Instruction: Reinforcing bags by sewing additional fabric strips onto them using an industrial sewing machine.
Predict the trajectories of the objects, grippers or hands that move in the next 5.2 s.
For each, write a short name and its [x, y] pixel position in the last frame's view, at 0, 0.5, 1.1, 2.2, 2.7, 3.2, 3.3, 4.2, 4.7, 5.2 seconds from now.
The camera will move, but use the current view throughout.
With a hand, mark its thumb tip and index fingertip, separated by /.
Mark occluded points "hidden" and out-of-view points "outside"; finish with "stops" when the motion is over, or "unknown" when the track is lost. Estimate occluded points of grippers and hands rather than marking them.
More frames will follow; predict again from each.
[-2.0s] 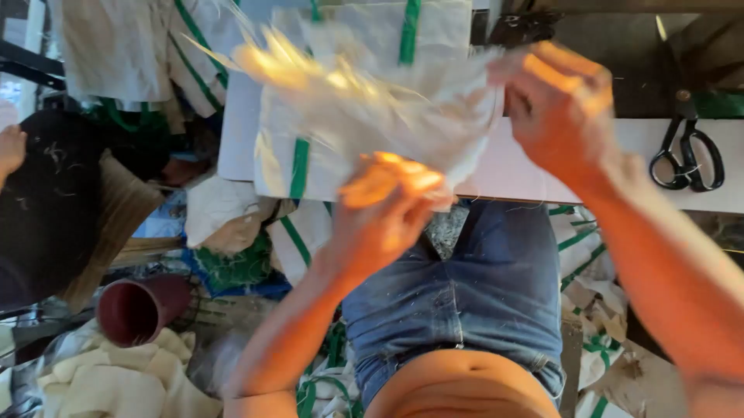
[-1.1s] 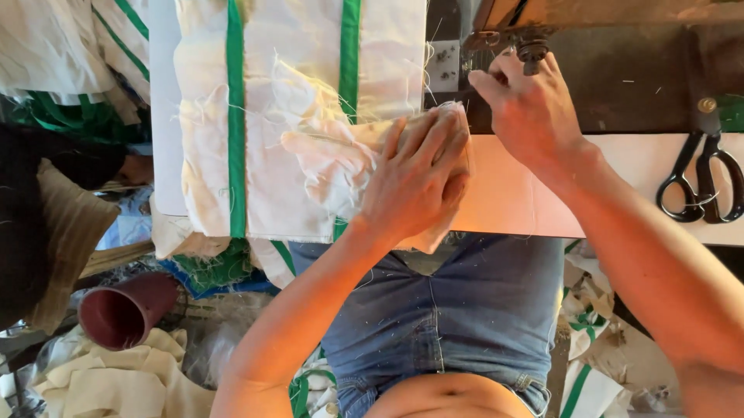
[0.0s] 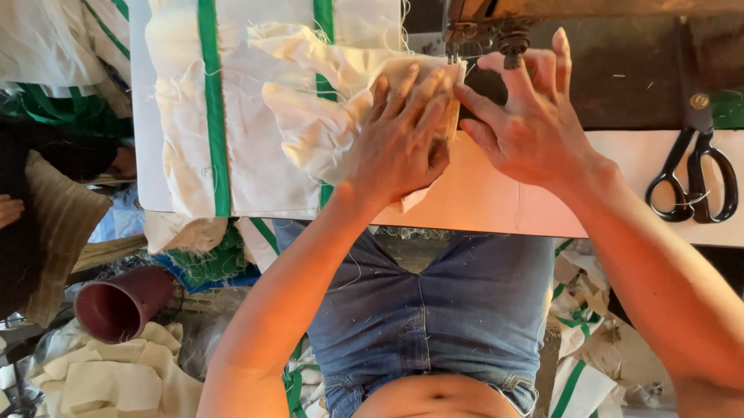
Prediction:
long cream fabric strip: [355, 110] [354, 103] [352, 105] [347, 110] [346, 111] [352, 104] [350, 101] [353, 107] [358, 108] [365, 95]
left hand: [443, 142]/[448, 86] [442, 131]/[452, 78] [439, 132]/[453, 81] [441, 129]/[453, 81] [439, 127]/[449, 80] [442, 129]/[453, 80] [444, 124]/[454, 77] [444, 128]/[450, 92] [433, 143]/[439, 125] [421, 150]/[442, 119]
right hand: [464, 119]/[457, 88] [466, 105]/[459, 77] [464, 105]/[475, 44] unknown

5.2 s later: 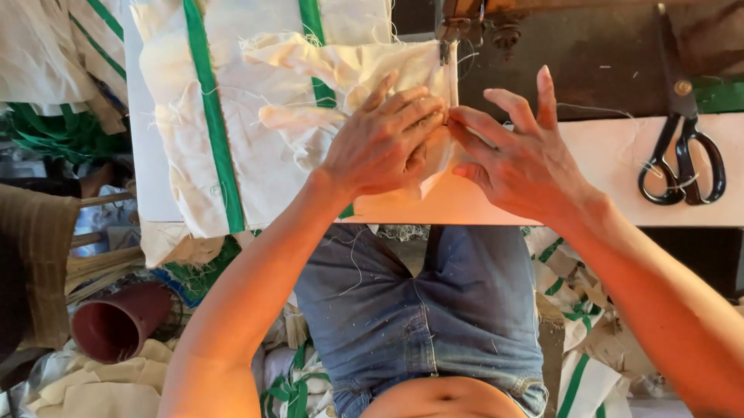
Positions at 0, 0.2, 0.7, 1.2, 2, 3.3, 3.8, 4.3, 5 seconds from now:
long cream fabric strip: [366, 93] [364, 85] [353, 67] [342, 45] [356, 57] [354, 46] [353, 37] [361, 41] [361, 33]
left hand: [424, 144]/[442, 113] [419, 131]/[442, 102] [427, 105]/[440, 76] [431, 93]/[438, 62] [429, 125]/[445, 86] [427, 126]/[439, 73] [428, 114]/[444, 72] [436, 121]/[451, 91] [429, 135]/[443, 94]
right hand: [450, 164]/[451, 123] [452, 152]/[451, 112] [450, 137]/[449, 83] [463, 103]/[454, 61] [457, 108]/[461, 109] [450, 104]/[460, 94] [446, 102]/[453, 89] [468, 91]/[466, 106] [449, 129]/[447, 95]

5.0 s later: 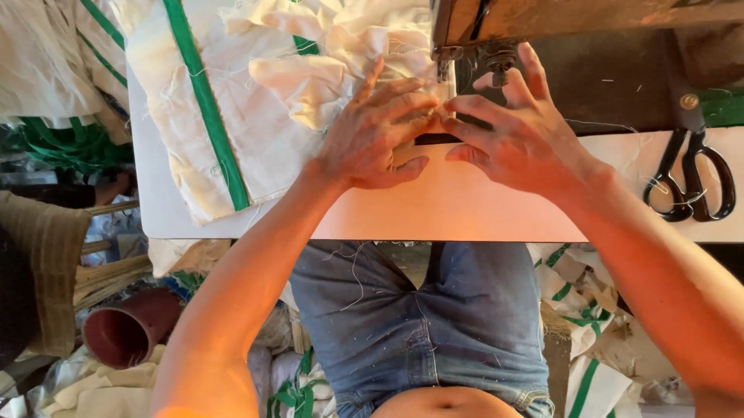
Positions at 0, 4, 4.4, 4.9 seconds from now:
long cream fabric strip: [355, 58] [261, 180] [256, 186] [232, 258]
black tailor's scissors: [689, 130] [641, 206] [381, 334] [341, 381]
left hand: [425, 156]/[439, 114] [254, 170]/[250, 168] [252, 195]/[251, 183] [174, 242]/[183, 227]
right hand: [445, 149]/[442, 117] [635, 250]/[650, 189] [440, 384]/[411, 289] outside/[384, 330]

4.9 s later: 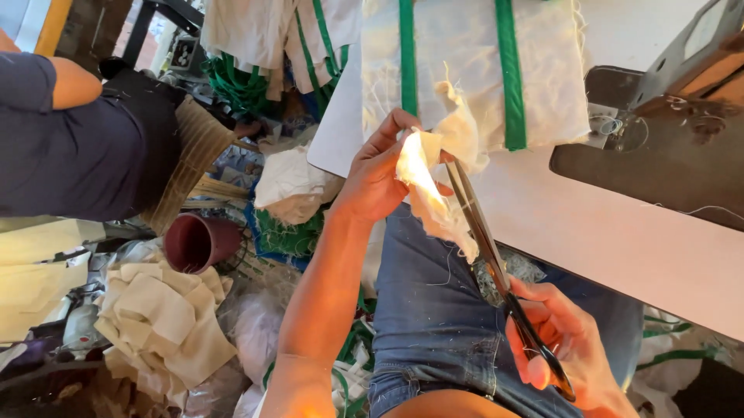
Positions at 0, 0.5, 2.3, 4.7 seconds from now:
long cream fabric strip: [436, 168] [465, 192] [386, 333] [702, 388]
black tailor's scissors: [500, 279] [502, 270] outside outside
left hand: [409, 138]/[418, 132] [450, 208]/[468, 170] [350, 274]/[383, 319] [514, 341]/[482, 304]
right hand: [537, 365]/[507, 285] [542, 360]/[515, 271] [661, 315]/[690, 244] outside

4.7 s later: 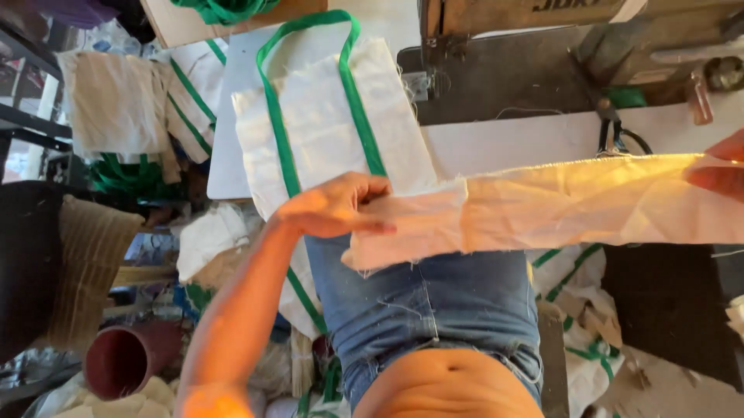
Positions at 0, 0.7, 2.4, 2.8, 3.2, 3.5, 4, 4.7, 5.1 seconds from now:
long cream fabric strip: [535, 209] [463, 215] hidden outside [616, 200] [575, 186] [601, 169] [519, 168] [447, 166]
left hand: [398, 228]/[368, 215] [402, 177]/[358, 164] [523, 243]/[504, 268] [595, 292]/[633, 287] [624, 181]/[626, 176] [570, 161]/[581, 163] [575, 162]/[592, 158] [501, 169]/[480, 123] [283, 131]/[286, 100]
right hand: [688, 172]/[688, 163] [569, 226]/[576, 228] unknown

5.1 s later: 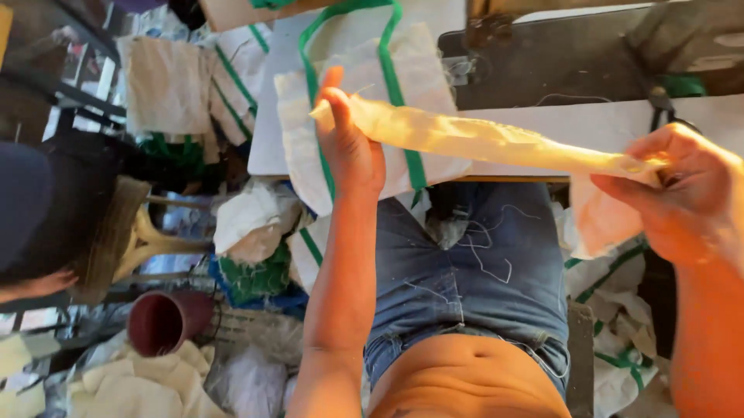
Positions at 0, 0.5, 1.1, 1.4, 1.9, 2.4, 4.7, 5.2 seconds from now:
long cream fabric strip: [488, 142] [515, 175] [466, 215] [369, 197] [339, 205] [435, 140] [438, 165] [437, 150]
left hand: [333, 97]/[333, 73] [371, 137]/[372, 131] [309, 159]/[324, 171] [237, 102]/[251, 124] [255, 12]/[254, 33] [423, 10]/[402, 24] [423, 53]/[411, 58] [427, 49]/[423, 22]

